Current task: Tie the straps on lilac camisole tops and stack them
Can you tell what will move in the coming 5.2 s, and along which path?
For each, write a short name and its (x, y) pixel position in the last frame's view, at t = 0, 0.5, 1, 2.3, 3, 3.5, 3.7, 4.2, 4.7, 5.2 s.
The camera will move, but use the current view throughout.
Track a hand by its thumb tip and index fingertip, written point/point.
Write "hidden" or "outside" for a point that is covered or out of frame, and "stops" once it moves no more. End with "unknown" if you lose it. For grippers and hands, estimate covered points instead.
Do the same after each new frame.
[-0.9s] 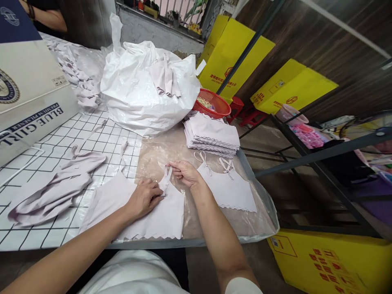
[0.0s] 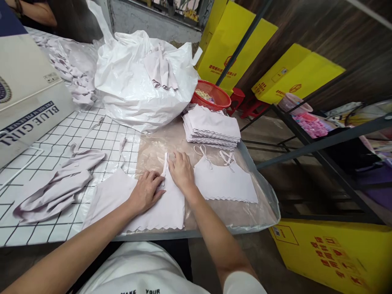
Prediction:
lilac camisole top: (142, 208) (145, 210) (140, 204) (134, 214) (134, 212) (139, 209) (140, 207) (140, 205) (142, 208) (141, 208)
left hand: (163, 187)/(166, 180) (143, 190)/(149, 185) (127, 185)/(134, 175) (120, 183)/(134, 174) (118, 182)/(133, 172) (122, 185)/(128, 183) (122, 186)/(128, 184) (123, 188)/(126, 191) (126, 190)/(125, 193) (127, 189)/(128, 191)
right hand: (168, 162)/(169, 156) (163, 200)/(164, 182) (122, 160)/(125, 160) (118, 188)/(133, 192) (133, 193)/(134, 194) (132, 179)/(135, 178) (134, 177)/(135, 178) (135, 175)/(136, 176) (131, 184)/(136, 184) (132, 185)/(138, 186)

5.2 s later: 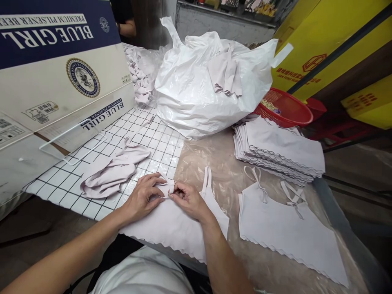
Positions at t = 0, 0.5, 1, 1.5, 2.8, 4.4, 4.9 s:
left hand: (162, 195)/(162, 198) (162, 196)/(162, 199) (163, 197)/(163, 199) (160, 195)/(163, 198) (170, 190)/(169, 191) unknown
right hand: (169, 195)/(174, 197) (169, 196)/(174, 199) (170, 195)/(171, 197) (170, 189)/(164, 184) (172, 183)/(175, 183) (173, 175)/(168, 175) (164, 179)/(158, 168)

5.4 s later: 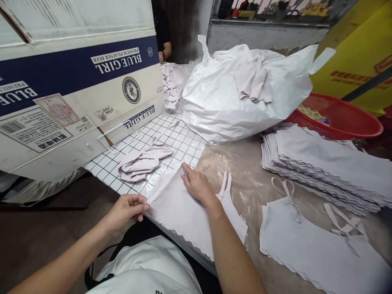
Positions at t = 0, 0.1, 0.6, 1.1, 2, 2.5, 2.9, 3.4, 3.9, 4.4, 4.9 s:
lilac camisole top: (187, 211) (186, 211) (186, 213) (188, 213) (190, 219) stops
left hand: (152, 206)/(145, 207) (153, 208)/(147, 209) (184, 174)/(181, 174) (184, 175)/(183, 179) (184, 194)/(180, 195) (182, 193)/(180, 196) (181, 193)/(178, 195) (180, 192)/(178, 194) (182, 192)/(180, 195) (182, 190)/(181, 195) (175, 185)/(180, 186)
right hand: (184, 175)/(181, 165) (184, 175)/(180, 165) (188, 168)/(182, 162) (184, 175)/(185, 176) (184, 184)/(185, 187) (183, 188)/(183, 191) (180, 187)/(182, 191) (181, 188)/(182, 191) (185, 189)/(185, 192) (186, 187)/(185, 193) (188, 179)/(186, 175)

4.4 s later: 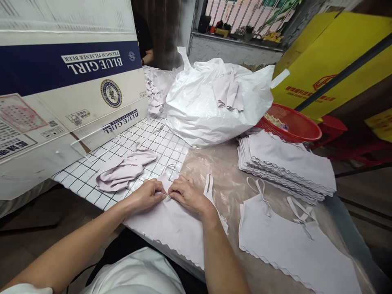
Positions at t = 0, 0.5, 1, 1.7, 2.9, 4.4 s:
lilac camisole top: (174, 224) (173, 223) (171, 220) (171, 215) (165, 217) (180, 216)
left hand: (166, 195)/(165, 201) (158, 191)/(164, 192) (163, 176)/(166, 172) (164, 157)/(163, 159) (143, 186)/(141, 187) (162, 216)/(163, 190)
right hand: (170, 192)/(169, 198) (172, 183)/(170, 180) (178, 174)/(175, 171) (172, 178)/(173, 180) (190, 229)/(195, 211) (196, 221)/(199, 201)

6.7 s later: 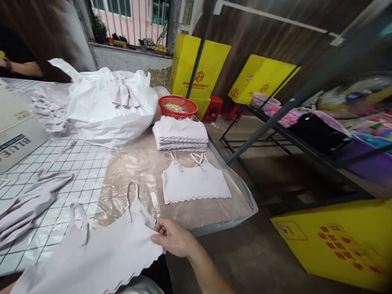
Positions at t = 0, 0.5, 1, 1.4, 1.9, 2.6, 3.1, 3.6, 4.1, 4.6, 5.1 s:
lilac camisole top: (92, 257) (126, 197) (189, 154) (194, 179) stops
lilac camisole top: (29, 206) (29, 206) (29, 206) (29, 206) (29, 206) (29, 206) (45, 198) (60, 214) (66, 217) (69, 201) (109, 197)
right hand: (154, 239)/(157, 237) (188, 182)/(190, 177) (218, 151)/(223, 150) (227, 179)/(229, 178) (226, 190)/(226, 188) (166, 208)/(163, 194) (99, 201)/(97, 197) (98, 205)/(95, 201) (145, 206)/(141, 204) (142, 202)/(137, 202) (119, 190)/(123, 189)

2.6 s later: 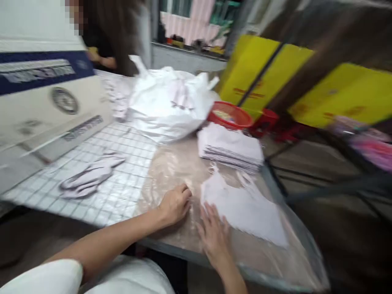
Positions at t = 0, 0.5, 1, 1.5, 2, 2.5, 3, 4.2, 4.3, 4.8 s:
lilac camisole top: (91, 176) (92, 173) (102, 190) (113, 196) (118, 188) (141, 190) (128, 190) (117, 215) (105, 223) (73, 226)
left hand: (185, 201)/(189, 200) (107, 192)/(109, 193) (101, 181)/(100, 180) (121, 176)/(118, 170) (130, 174)/(128, 176) (131, 181)/(131, 176) (110, 194)/(105, 196) (116, 207)/(111, 208) (108, 206)/(103, 205) (90, 204)/(85, 198)
right hand: (198, 225)/(198, 208) (143, 193)/(140, 188) (139, 196)/(137, 191) (181, 215)/(177, 212) (183, 212)/(178, 210) (159, 189)/(162, 188) (155, 188)/(158, 188) (124, 214)/(124, 206) (120, 221)/(122, 213) (116, 218)/(126, 215)

